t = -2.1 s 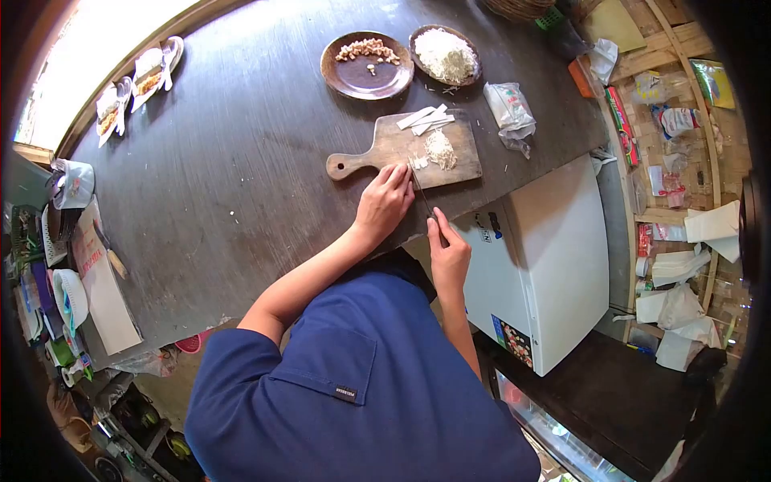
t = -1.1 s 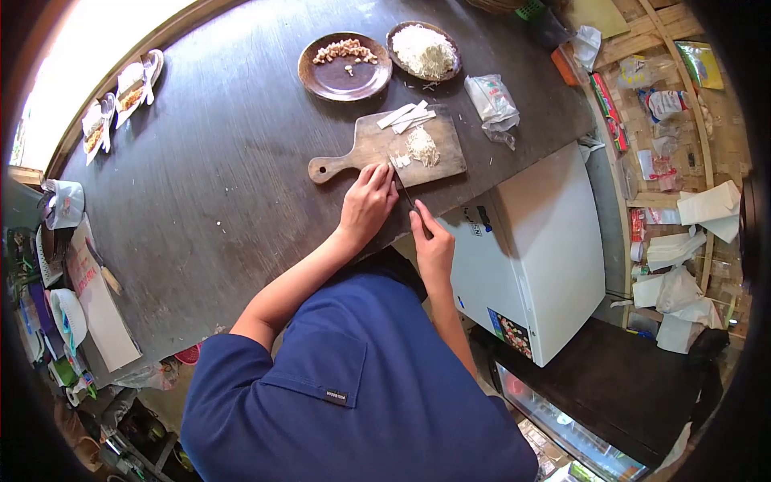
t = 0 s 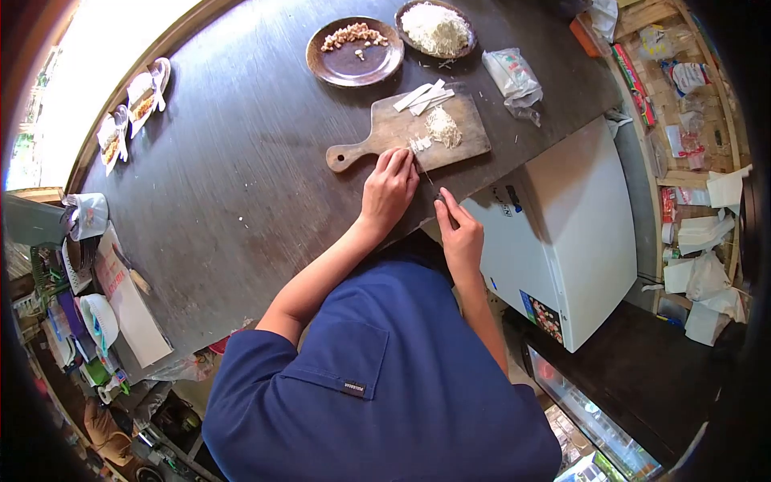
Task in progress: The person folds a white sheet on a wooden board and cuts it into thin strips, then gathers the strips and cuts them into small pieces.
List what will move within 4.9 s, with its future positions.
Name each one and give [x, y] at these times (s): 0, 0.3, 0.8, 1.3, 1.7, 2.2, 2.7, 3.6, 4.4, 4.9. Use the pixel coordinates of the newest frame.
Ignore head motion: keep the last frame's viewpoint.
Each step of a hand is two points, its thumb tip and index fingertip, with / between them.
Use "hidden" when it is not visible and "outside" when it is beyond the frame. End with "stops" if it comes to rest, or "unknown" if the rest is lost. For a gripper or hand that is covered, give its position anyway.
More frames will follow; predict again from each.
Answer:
small kitchen knife: [430, 181] [430, 177] [429, 181] [429, 179] [433, 178] [433, 174] [457, 174] [452, 177] stops
folded white strip: [411, 149] [411, 149] [410, 148] [410, 148] [408, 151] [409, 147] [427, 150] stops
left hand: [414, 173]/[410, 153] [411, 168]/[410, 153] [412, 169]/[411, 152] [411, 169]/[411, 153] [406, 165]/[406, 148] [408, 160]/[409, 148] [422, 165]/[427, 149] stops
right hand: [437, 202]/[441, 188] [437, 199]/[443, 185] [436, 204]/[441, 190] [435, 202]/[440, 187] [443, 201]/[444, 189] [447, 195]/[446, 184] [468, 193]/[469, 180] [463, 204]/[467, 186] [455, 200]/[461, 187] [455, 203]/[461, 189]

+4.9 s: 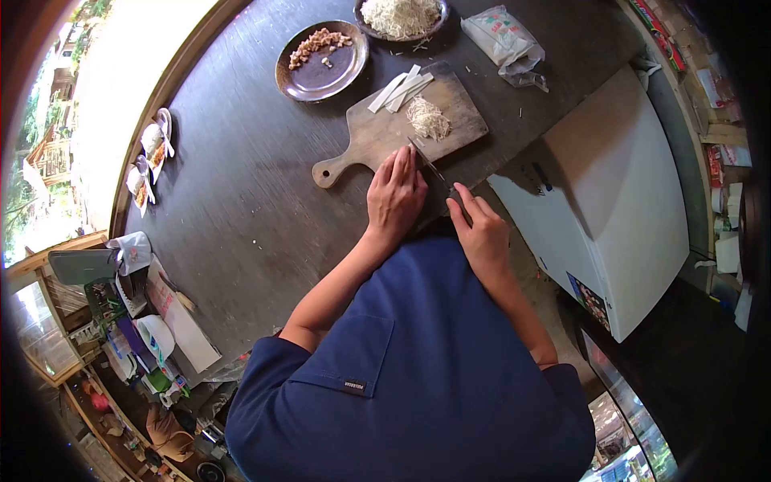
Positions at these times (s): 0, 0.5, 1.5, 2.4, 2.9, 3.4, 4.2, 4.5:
small kitchen knife: [436, 171] [432, 167] [427, 160] [423, 160] [428, 166] [432, 170] stops
right hand: [449, 202]/[455, 185] [446, 198]/[453, 182] [440, 190]/[447, 172] [437, 190]/[443, 172] [440, 193]/[446, 175] [445, 199]/[450, 182] stops

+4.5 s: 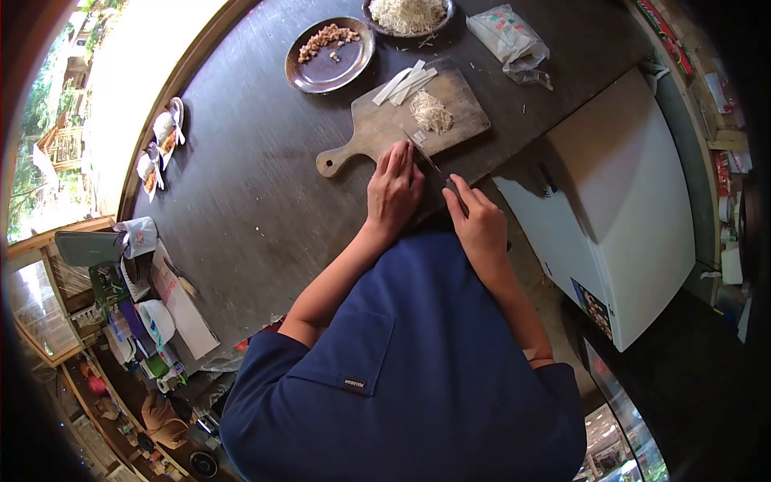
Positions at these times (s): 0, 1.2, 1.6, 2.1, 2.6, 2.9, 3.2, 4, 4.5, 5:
small kitchen knife: [434, 165] [425, 154] [423, 154] [423, 157] [428, 164] [421, 155] [432, 167] [425, 160] [428, 166] [430, 169]

